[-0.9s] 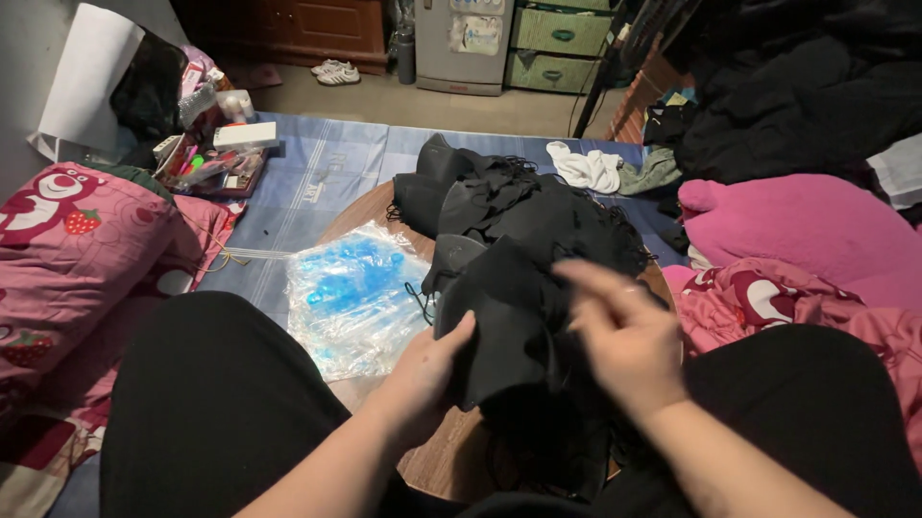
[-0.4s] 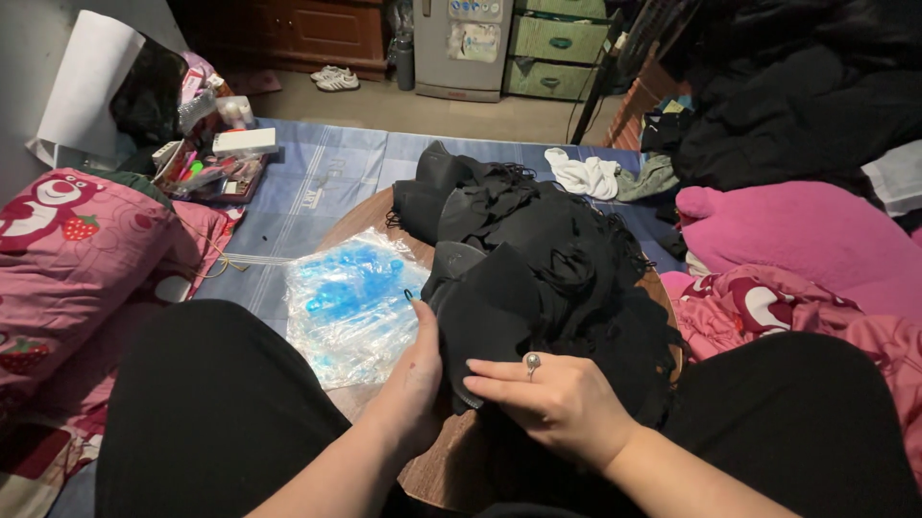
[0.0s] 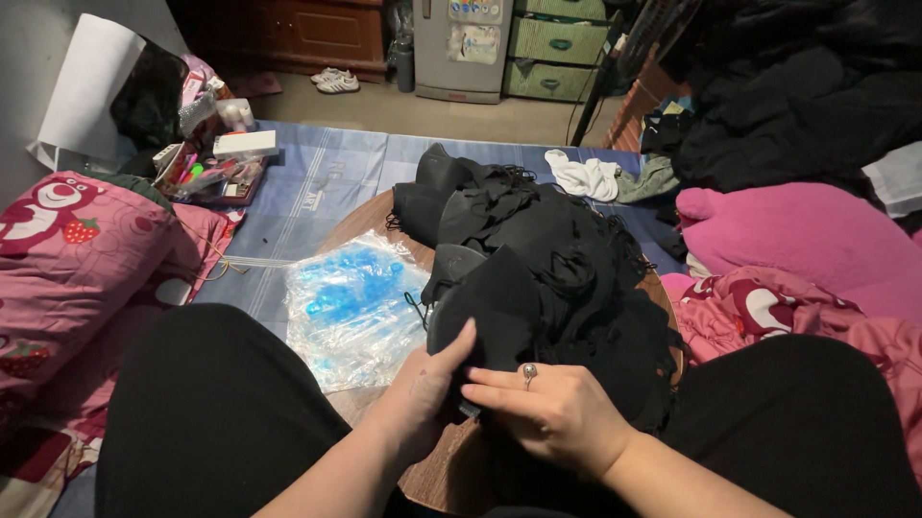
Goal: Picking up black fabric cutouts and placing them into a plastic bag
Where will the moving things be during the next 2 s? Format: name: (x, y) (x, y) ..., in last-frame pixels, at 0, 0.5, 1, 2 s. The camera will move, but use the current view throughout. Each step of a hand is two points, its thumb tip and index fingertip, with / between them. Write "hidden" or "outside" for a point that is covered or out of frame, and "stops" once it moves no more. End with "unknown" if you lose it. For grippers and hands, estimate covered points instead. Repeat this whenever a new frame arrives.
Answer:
black fabric cutout: (483, 360) (510, 383) (514, 378) (514, 396)
left hand: (467, 324)/(489, 349) (505, 363)/(507, 387) (519, 367)/(538, 390) (515, 368)/(507, 414)
right hand: (506, 417)/(469, 390) (531, 349)/(522, 339) (534, 338)/(528, 326) (517, 352)/(511, 307)

